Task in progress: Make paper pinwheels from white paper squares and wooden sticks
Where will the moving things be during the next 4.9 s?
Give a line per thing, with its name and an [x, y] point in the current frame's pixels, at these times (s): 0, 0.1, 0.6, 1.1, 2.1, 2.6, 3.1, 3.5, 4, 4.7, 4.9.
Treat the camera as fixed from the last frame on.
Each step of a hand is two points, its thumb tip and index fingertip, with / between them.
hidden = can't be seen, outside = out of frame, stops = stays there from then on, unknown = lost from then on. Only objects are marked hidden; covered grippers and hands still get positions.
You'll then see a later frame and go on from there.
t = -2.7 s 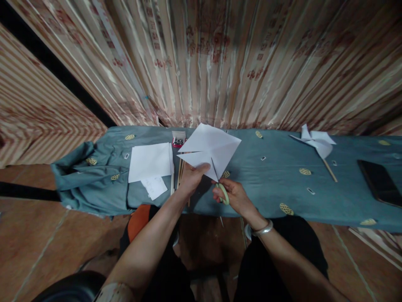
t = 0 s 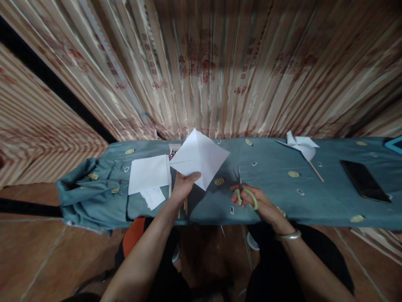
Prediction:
white paper square with diagonal cuts: [200, 158] [209, 163] [229, 186] [240, 170] [206, 156] [210, 159] [211, 159] [211, 159] [209, 159] [209, 158] [213, 162]
green-handled scissors: [241, 187] [252, 179] [258, 179] [269, 175] [230, 203] stops
left hand: [201, 173]/[197, 168] [205, 179]/[202, 173] [216, 190]/[216, 189] [226, 183]/[225, 182] [197, 158]/[195, 154] [199, 162]/[199, 157] [201, 162]/[199, 157] [201, 162]/[196, 156] [200, 162]/[197, 156] [198, 163]/[197, 157] [203, 164]/[200, 158]
right hand: [240, 192]/[231, 191] [251, 182]/[239, 181] [245, 185]/[243, 180] [254, 174]/[255, 171] [225, 213]/[219, 208] [226, 211]/[219, 207] [225, 210]/[220, 208] [224, 212]/[221, 208] [223, 213]/[222, 208] [223, 211]/[221, 207] [224, 210]/[222, 206]

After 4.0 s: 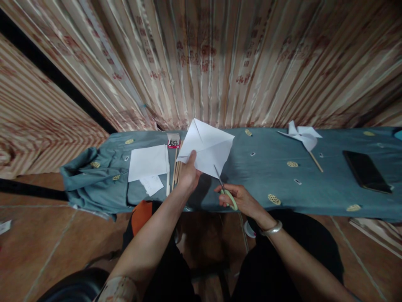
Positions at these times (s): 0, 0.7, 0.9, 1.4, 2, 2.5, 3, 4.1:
white paper square with diagonal cuts: [205, 148] [205, 147] [209, 151] [210, 151] [213, 154] stops
left hand: [196, 150]/[193, 145] [194, 152]/[194, 145] [198, 153]/[196, 147] [201, 152]/[197, 147] [202, 155]/[200, 151] [202, 154]/[199, 151] [205, 157]/[202, 153] [205, 157]/[204, 155]

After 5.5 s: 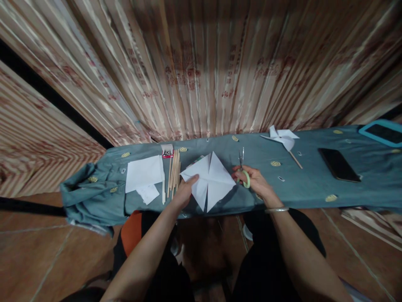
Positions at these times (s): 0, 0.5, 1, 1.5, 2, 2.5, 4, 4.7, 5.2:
white paper square with diagonal cuts: [208, 180] [215, 178] [212, 165] [204, 144] [204, 147] [208, 149] stops
green-handled scissors: [242, 169] [233, 166] [232, 161] [229, 169] [223, 185] stops
left hand: [200, 175]/[197, 171] [198, 168]/[206, 171] [217, 172]/[213, 167] [207, 154]/[202, 146] [204, 155]/[199, 147] [208, 158]/[203, 152] stops
right hand: [233, 174]/[233, 172] [224, 175]/[225, 171] [221, 162]/[223, 162] [223, 169]/[217, 173] [217, 190]/[216, 193] stops

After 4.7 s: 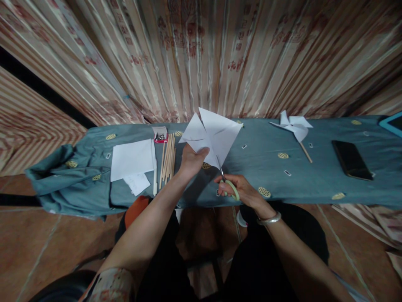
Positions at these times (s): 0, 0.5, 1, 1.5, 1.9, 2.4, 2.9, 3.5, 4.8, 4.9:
white paper square with diagonal cuts: [210, 138] [209, 138] [207, 137] [211, 140] [210, 140] [213, 144] [212, 144] [214, 145] stops
left hand: [207, 149]/[205, 142] [206, 148]/[204, 141] [206, 148]/[204, 141] [208, 150]/[205, 143] [207, 151]/[204, 143] [211, 154]/[208, 147] [211, 154]/[208, 147] [213, 156]/[210, 150] stops

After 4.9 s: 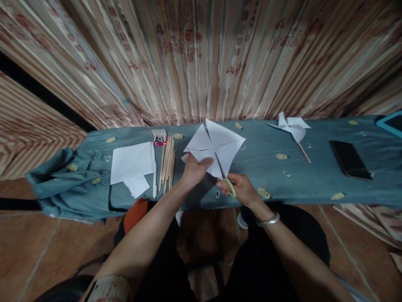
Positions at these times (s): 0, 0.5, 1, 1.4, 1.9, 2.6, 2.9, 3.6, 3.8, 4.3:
white paper square with diagonal cuts: [214, 148] [213, 147] [213, 148] [205, 144] [203, 151] [212, 169] stops
green-handled scissors: [225, 178] [225, 178] [225, 177] [223, 180] [248, 171] [249, 161] stops
green and white glue stick: hidden hidden hidden hidden hidden [194, 151] [193, 153] [200, 145] [218, 162] [232, 154]
white glue stick cap: hidden hidden hidden hidden hidden [185, 158] [185, 159] [191, 156] [206, 172] [189, 157]
left hand: [213, 160]/[210, 154] [213, 159]/[210, 153] [212, 158]/[209, 152] [205, 154]/[200, 144] [203, 159]/[199, 151] [205, 170]/[202, 160] [184, 156]/[186, 150] [196, 154]/[195, 151] [210, 168]/[211, 164] [193, 160]/[196, 154]
right hand: [215, 185]/[220, 188] [215, 184]/[219, 188] [214, 184]/[218, 186] [217, 185]/[221, 182] [248, 177]/[255, 174] [250, 169]/[255, 165] [253, 168]/[253, 166] [239, 164]/[237, 161] [222, 168]/[219, 164] [232, 153]/[231, 157]

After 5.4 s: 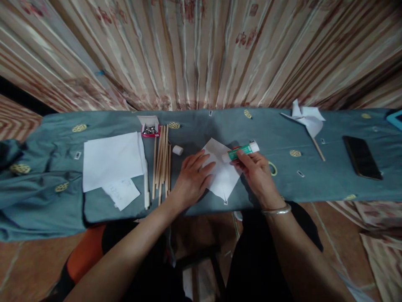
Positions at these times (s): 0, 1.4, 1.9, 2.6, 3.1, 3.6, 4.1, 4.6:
green and white glue stick: [241, 152] [226, 160] stops
left hand: [210, 176]/[215, 164] [225, 196]/[225, 175] stops
right hand: [237, 151]/[234, 152] [219, 165]/[223, 161] [218, 164]/[221, 162] stops

